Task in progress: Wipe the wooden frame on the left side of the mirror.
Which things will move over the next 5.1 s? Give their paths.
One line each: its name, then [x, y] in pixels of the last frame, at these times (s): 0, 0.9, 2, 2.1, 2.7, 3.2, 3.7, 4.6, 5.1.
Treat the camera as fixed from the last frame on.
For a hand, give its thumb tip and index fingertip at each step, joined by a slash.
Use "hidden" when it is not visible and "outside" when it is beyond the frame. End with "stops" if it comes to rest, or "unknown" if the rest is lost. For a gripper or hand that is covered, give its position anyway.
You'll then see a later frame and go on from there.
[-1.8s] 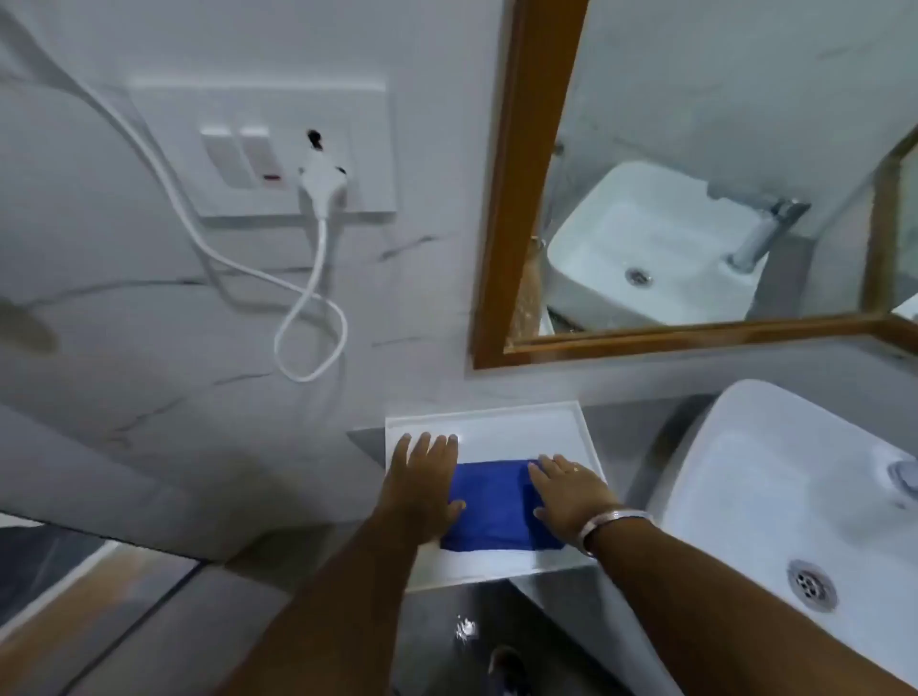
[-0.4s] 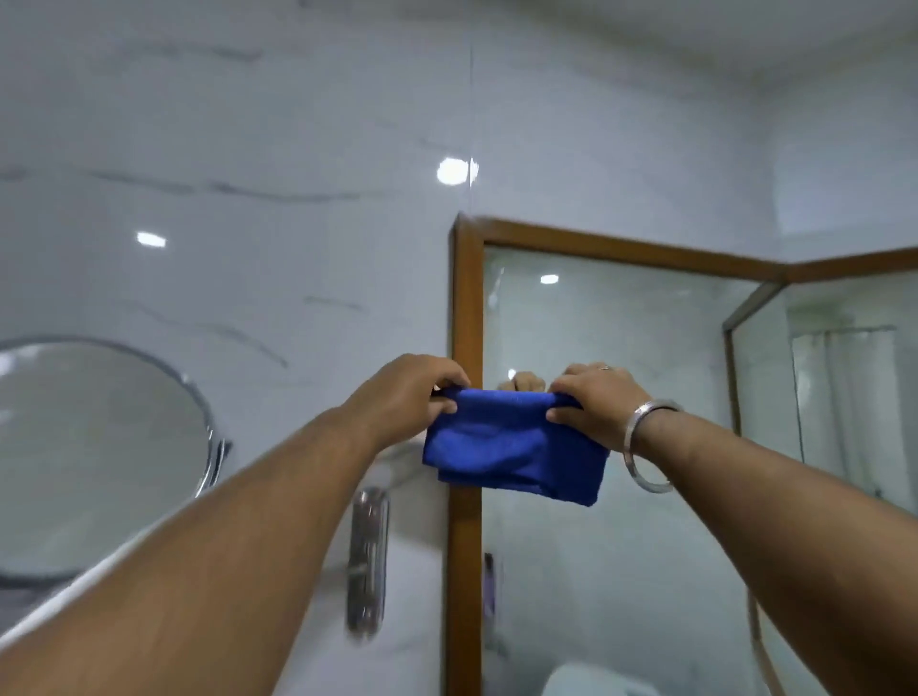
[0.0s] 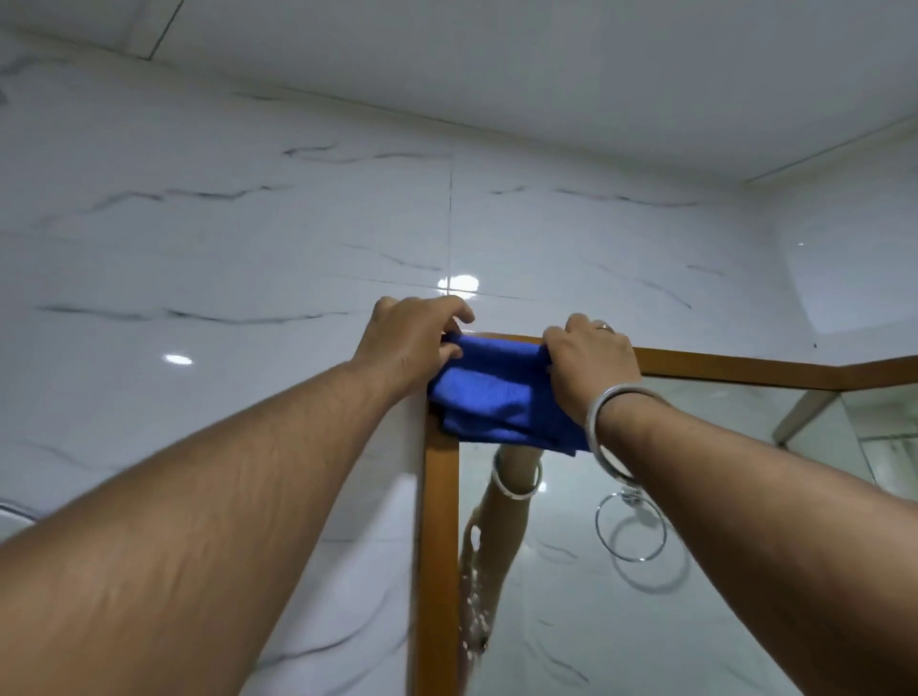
blue cloth: [505, 393] [491, 425] [512, 522] [505, 436] outside [490, 445] [491, 524] outside outside
left hand: [458, 343]/[466, 317] [404, 406]/[394, 347] [404, 406]/[393, 347] [403, 406]/[392, 347] [408, 470]/[394, 400] [409, 473]/[398, 404] [409, 473]/[393, 407] [409, 574]/[397, 496] [410, 571]/[397, 495]
right hand: [558, 353]/[554, 346] [472, 431]/[472, 380] [501, 525]/[477, 485] [491, 428]/[485, 391] outside/[465, 673] [475, 440]/[467, 389] [459, 503]/[452, 470] outside/[464, 646] outside

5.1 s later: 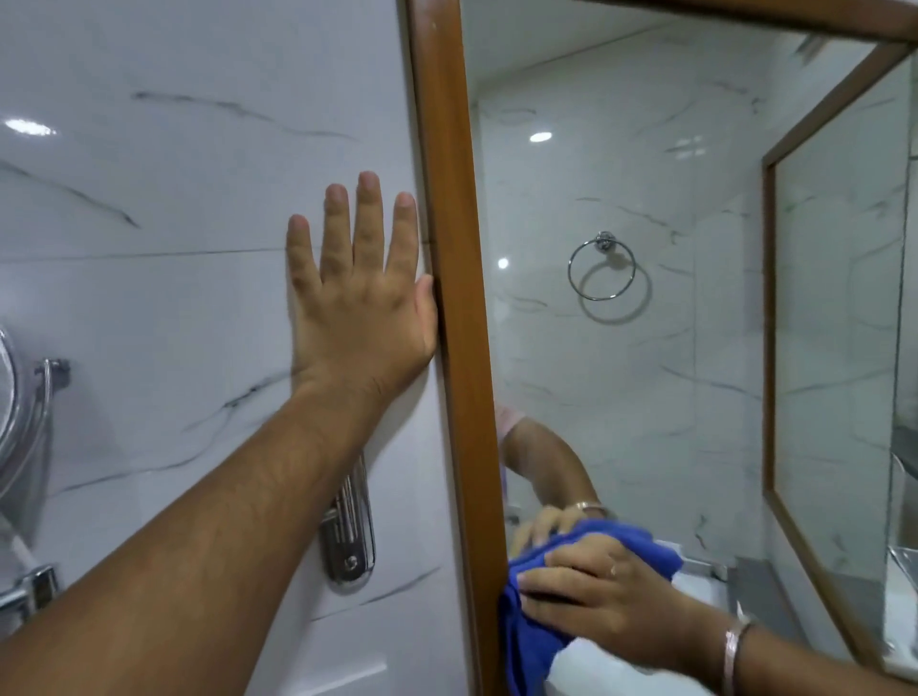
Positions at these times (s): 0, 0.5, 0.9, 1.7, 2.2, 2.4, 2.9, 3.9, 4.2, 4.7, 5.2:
blue cloth: [574, 591] [546, 514] [560, 548] [543, 498] [535, 452] [556, 667] [539, 517] [511, 499] outside [492, 360] outside
left hand: [423, 278]/[392, 190] [424, 277]/[395, 190] [421, 281]/[392, 194] [420, 283]/[394, 199] [438, 502]/[428, 431] outside/[435, 621] [460, 653]/[432, 585] [462, 655]/[432, 584] [464, 655]/[430, 583] [462, 655]/[429, 583] [479, 671]/[451, 586]
right hand: [538, 639]/[504, 598] [528, 536]/[503, 498] [553, 552]/[509, 533] [523, 493]/[502, 435] [514, 466]/[512, 397] outside/[517, 643] [531, 519]/[525, 465] [509, 529]/[510, 459] outside [503, 354]/[522, 309] outside

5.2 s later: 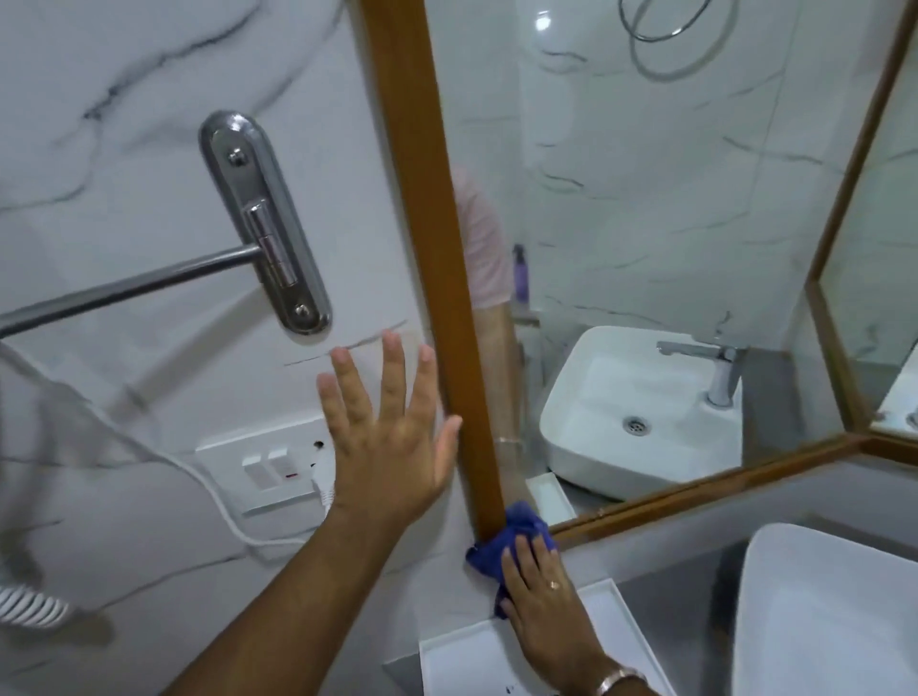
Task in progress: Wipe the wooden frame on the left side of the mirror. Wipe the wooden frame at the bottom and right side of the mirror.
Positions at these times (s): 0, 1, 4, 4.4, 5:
blue cloth: [511, 548] [556, 493] [569, 484] [603, 474] [832, 409]
left hand: [452, 413]/[417, 341] [533, 433]/[596, 353] [560, 333]/[641, 250] [558, 340]/[643, 256] [558, 321]/[638, 233]
right hand: [509, 601]/[510, 553] [564, 485]/[611, 501] [559, 479]/[616, 488] [610, 459]/[660, 474] [852, 394]/[884, 383]

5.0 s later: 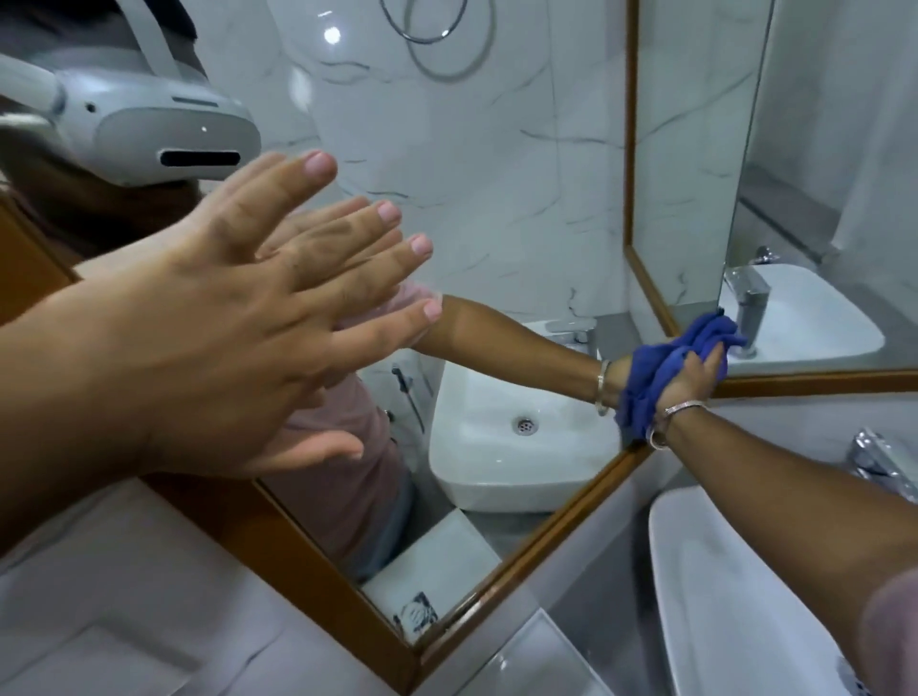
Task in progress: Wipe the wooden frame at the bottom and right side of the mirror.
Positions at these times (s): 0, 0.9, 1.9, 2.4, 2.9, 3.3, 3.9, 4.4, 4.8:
blue cloth: [677, 370] outside hidden outside [327, 416] [414, 545] [238, 356] hidden hidden
left hand: [360, 407]/[423, 271] outside unknown
right hand: [688, 354]/[708, 335] outside unknown

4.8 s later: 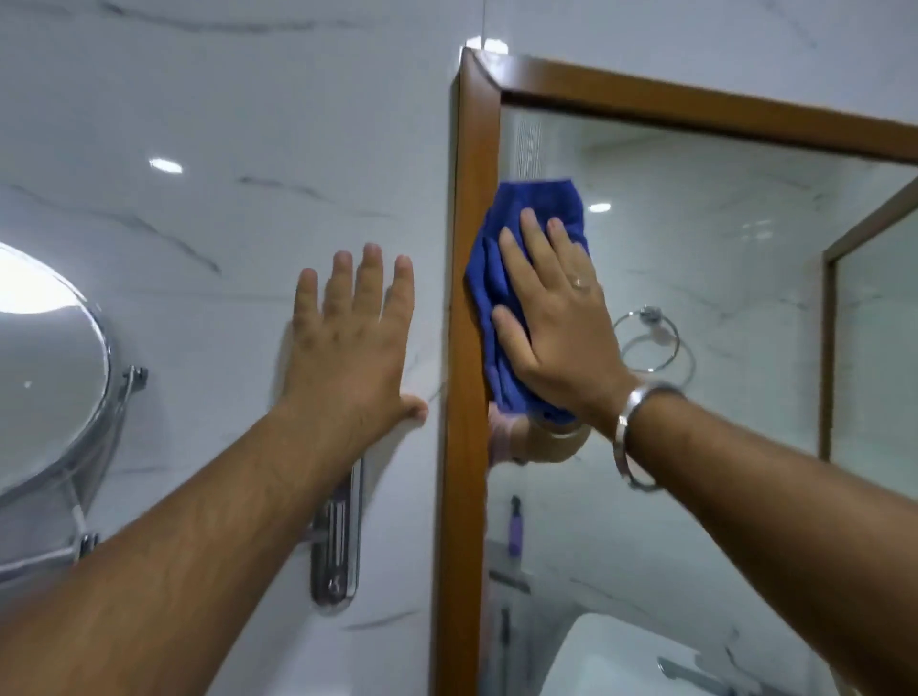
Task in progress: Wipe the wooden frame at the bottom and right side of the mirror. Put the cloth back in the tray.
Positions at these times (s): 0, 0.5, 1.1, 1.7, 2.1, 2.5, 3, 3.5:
blue cloth: [528, 294] outside outside outside outside outside outside outside
left hand: [430, 409]/[398, 247] outside outside outside outside outside outside outside
right hand: [494, 309]/[506, 230] outside outside outside outside outside outside outside

